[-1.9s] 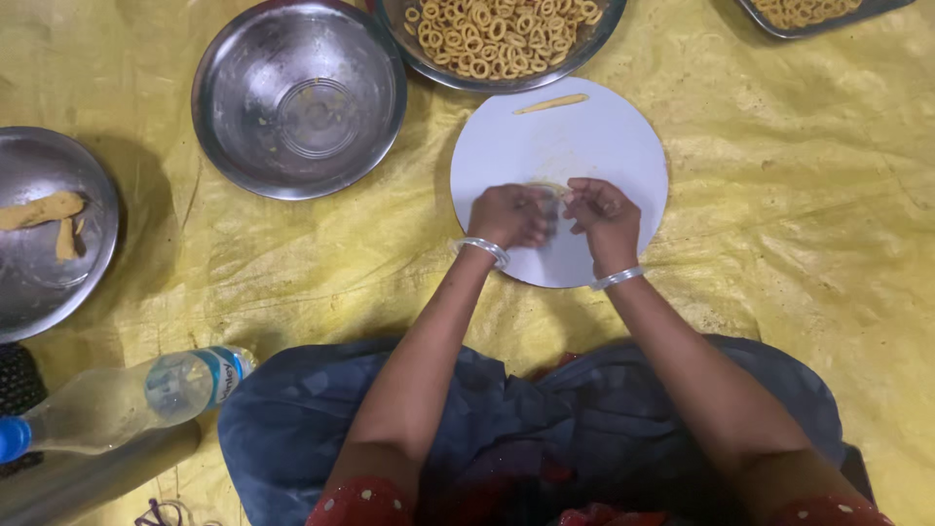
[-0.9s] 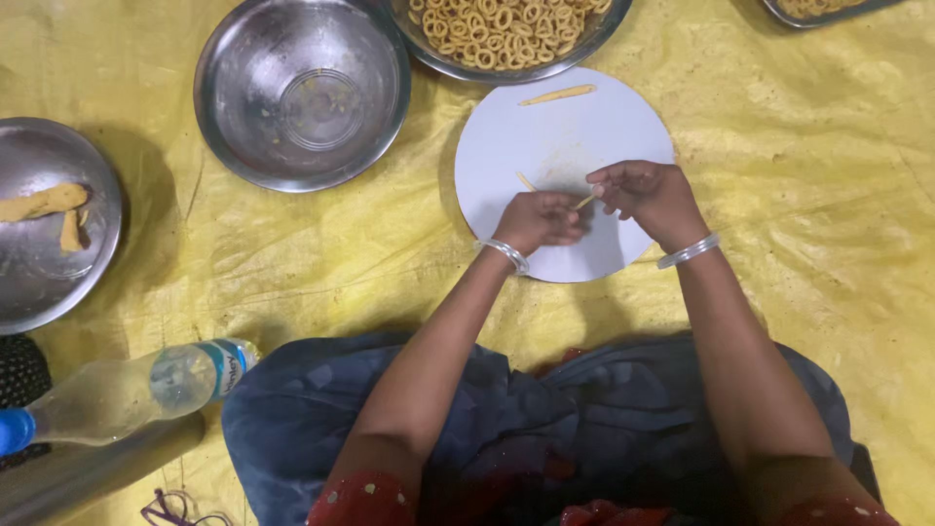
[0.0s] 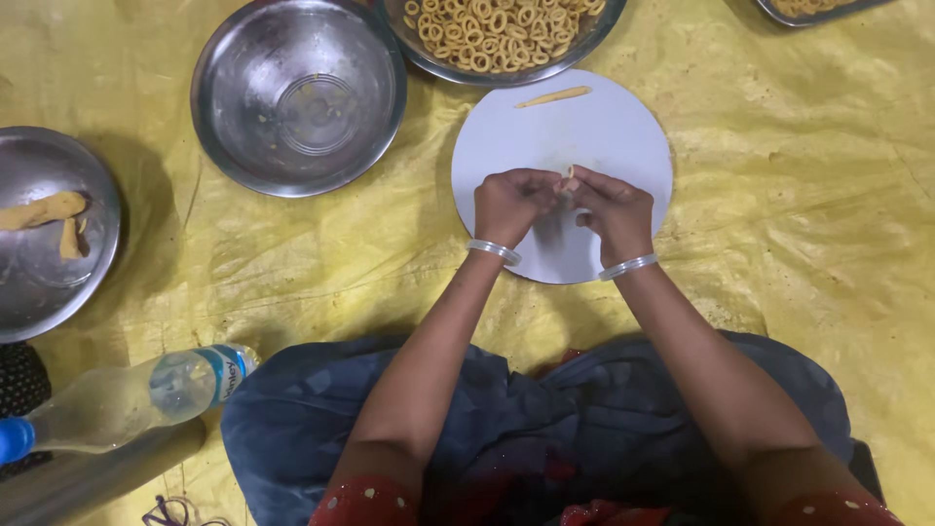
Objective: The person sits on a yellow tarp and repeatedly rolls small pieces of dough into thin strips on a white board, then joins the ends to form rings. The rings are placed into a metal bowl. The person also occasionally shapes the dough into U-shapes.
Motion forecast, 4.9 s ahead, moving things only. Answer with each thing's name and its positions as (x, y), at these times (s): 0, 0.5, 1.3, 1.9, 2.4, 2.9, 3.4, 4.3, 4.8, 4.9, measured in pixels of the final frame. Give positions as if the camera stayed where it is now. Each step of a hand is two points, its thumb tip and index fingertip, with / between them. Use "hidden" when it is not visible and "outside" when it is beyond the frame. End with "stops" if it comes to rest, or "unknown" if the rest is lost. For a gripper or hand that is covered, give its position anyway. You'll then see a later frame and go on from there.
thin dough strip ring: (568, 177) (560, 188) (558, 212) (554, 217) (549, 215) (461, 61) hidden hidden hidden hidden
left hand: (556, 190)/(554, 178) (548, 190)/(538, 149) (551, 208)/(538, 158) (551, 211)/(543, 164) (551, 207)/(549, 168) (483, 91)/(483, 66) (475, 54)/(483, 52) (539, 174)/(538, 168) (543, 173)/(544, 160) (544, 177)/(546, 159)
right hand: (572, 183)/(573, 172) (571, 191)/(563, 174) (563, 206)/(551, 190) (559, 207)/(555, 197) (564, 202)/(564, 196) (584, 173)/(586, 166) (585, 168)/(587, 160) (569, 178)/(569, 169) (561, 194)/(562, 185) (558, 195)/(561, 185)

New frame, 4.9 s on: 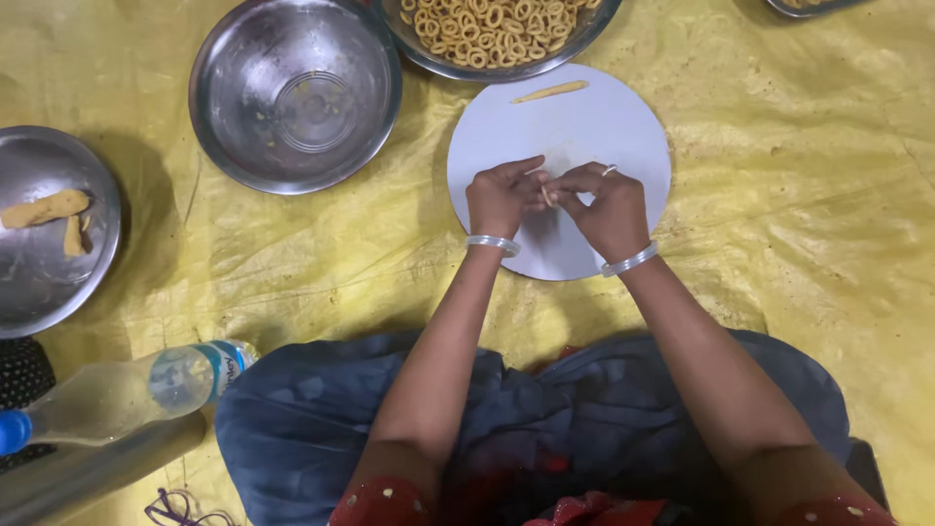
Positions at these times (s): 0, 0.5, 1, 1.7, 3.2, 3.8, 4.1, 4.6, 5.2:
tapered dough strip: (551, 91) (551, 91) (551, 91) (551, 91) (551, 91) (551, 91) (548, 134) (545, 206) (559, 195)
left hand: (538, 177)/(539, 159) (543, 188)/(528, 143) (539, 193)/(532, 142) (548, 206)/(539, 151) (515, 151)/(506, 129) (515, 73)/(524, 67) (536, 92)/(547, 73) (516, 200)/(515, 191) (502, 234)/(468, 157)
right hand: (551, 195)/(553, 185) (554, 195)/(560, 177) (557, 193)/(561, 176) (560, 197)/(556, 183) (583, 179)/(573, 177) (584, 174)/(574, 175) (588, 169)/(579, 170) (577, 185)/(577, 177) (603, 178)/(598, 164)

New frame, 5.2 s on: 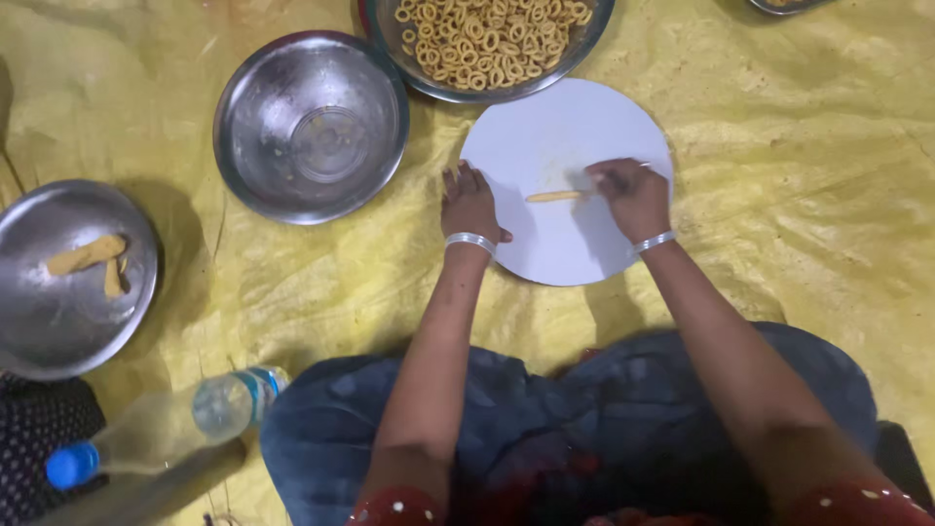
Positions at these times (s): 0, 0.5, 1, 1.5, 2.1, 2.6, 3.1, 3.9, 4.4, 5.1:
tapered dough strip: (557, 196) (550, 174) (544, 154) (551, 191) (545, 194) (548, 194) (551, 197) (551, 200) (550, 196) (560, 187)
left hand: (506, 238)/(471, 167) (492, 234)/(472, 171) (499, 243)/(471, 169) (502, 240)/(473, 165) (480, 223)/(472, 165) (482, 225)/(473, 166) (482, 224)/(472, 165) stops
right hand: (598, 179)/(592, 166) (516, 152)/(552, 82) (515, 123)/(557, 65) (561, 143)/(585, 91) (535, 137)/(549, 106) (568, 199)/(576, 172) (572, 186)/(586, 188) (518, 224)/(542, 159) (512, 211)/(518, 171) (527, 218)/(560, 155)

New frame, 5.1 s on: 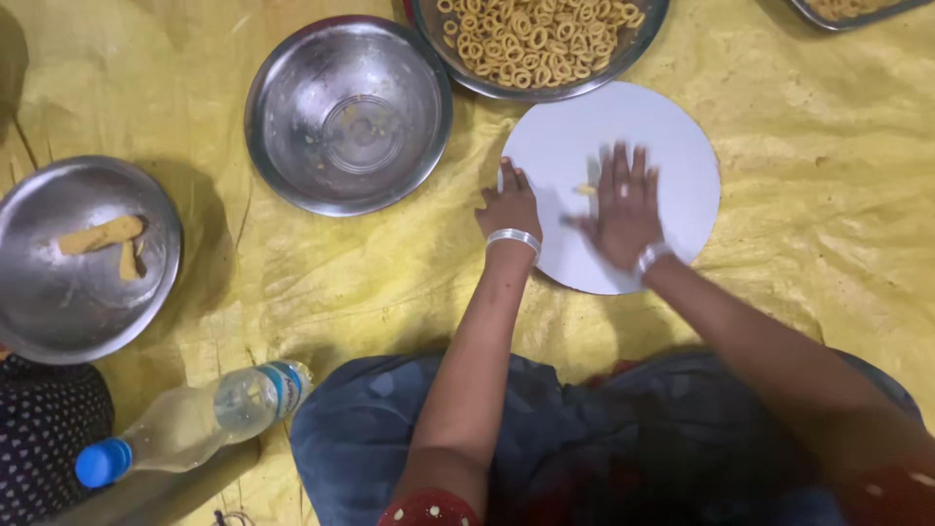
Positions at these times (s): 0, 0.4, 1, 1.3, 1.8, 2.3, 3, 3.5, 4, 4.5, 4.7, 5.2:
tapered dough strip: (614, 190) (609, 193) (602, 197) (599, 205) (593, 218) (598, 210) (593, 196) (599, 148) (584, 192) (593, 176) (587, 215) (593, 176)
left hand: (521, 219)/(514, 165) (520, 218)/(513, 163) (522, 219)/(513, 167) (522, 220)/(515, 169) (516, 216)/(511, 166) (522, 233)/(514, 161) (522, 233)/(511, 162) (524, 241)/(514, 167) (518, 218)/(509, 157) (523, 235)/(512, 162) stops
right hand: (573, 221)/(613, 156) (563, 224)/(582, 151) (552, 221)/(581, 142) (566, 183)/(590, 120) (535, 261)/(560, 199) (539, 250)/(556, 188) (563, 213)/(604, 149) (582, 109)/(639, 58) (624, 160)/(680, 118) (564, 166)/(609, 103) (561, 236)/(596, 177) (562, 161)/(605, 99)

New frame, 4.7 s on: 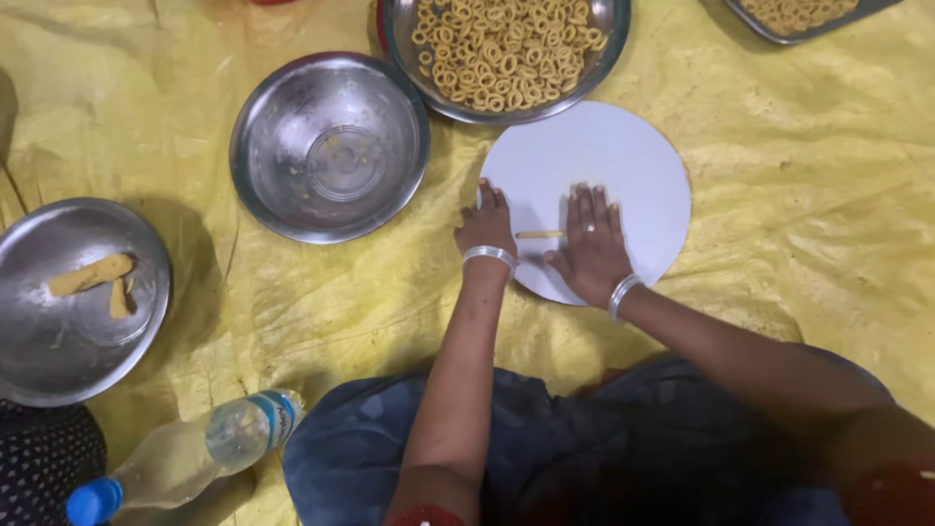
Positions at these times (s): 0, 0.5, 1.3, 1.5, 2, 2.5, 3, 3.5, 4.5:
tapered dough strip: (568, 234) (571, 195) (585, 206) (589, 239) (587, 191) (593, 234) (592, 189) (593, 195) (597, 225)
left hand: (513, 259)/(494, 186) (511, 262)/(497, 187) (501, 256)/(499, 185) (504, 256)/(496, 183) (503, 253)/(498, 181) (505, 253)/(493, 178) (503, 254)/(502, 182) (507, 251)/(500, 181) (498, 243)/(497, 182)
right hand: (546, 255)/(575, 196) (541, 183)/(578, 123) (516, 243)/(530, 178) (530, 312)/(532, 241) (514, 208)/(532, 143) (535, 302)/(545, 226) (520, 205)/(543, 143) (525, 219)/(551, 157) (554, 282)/(576, 211)

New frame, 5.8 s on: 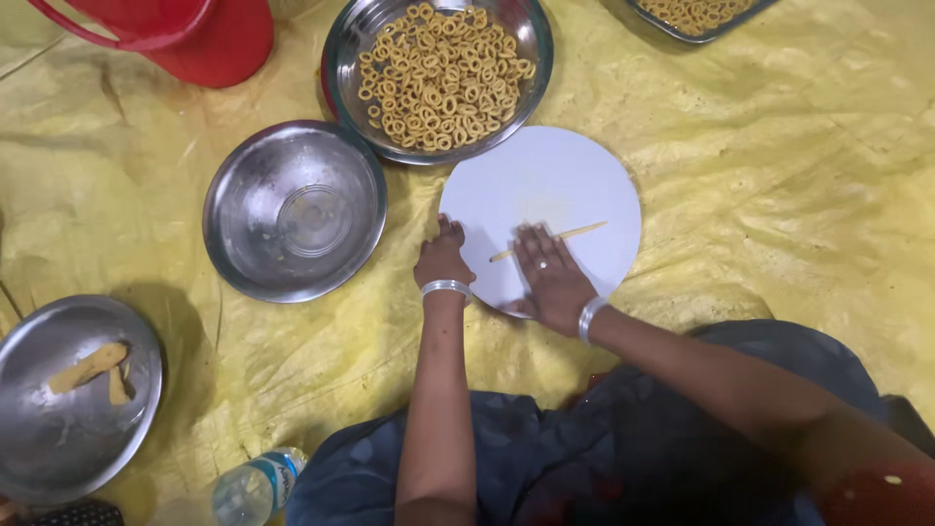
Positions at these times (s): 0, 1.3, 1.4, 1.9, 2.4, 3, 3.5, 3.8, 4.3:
tapered dough strip: (548, 241) (552, 231) (543, 209) (551, 244) (538, 216) (542, 202) (549, 221) (542, 212) (542, 206)
left hand: (468, 280)/(453, 216) (465, 271)/(457, 215) (469, 280)/(458, 219) (463, 277)/(451, 218) (469, 277)/(453, 215) (453, 261)/(440, 217) (453, 261)/(439, 218) (455, 257)/(441, 223) (445, 259)/(440, 220)
right hand: (507, 305)/(514, 236) (538, 240)/(549, 179) (527, 194)/(550, 135) (543, 265)/(560, 202) (525, 209)/(549, 146) (444, 200)/(464, 135) (463, 252)/(474, 189) (446, 225)/(473, 161) (482, 171)/(516, 115)

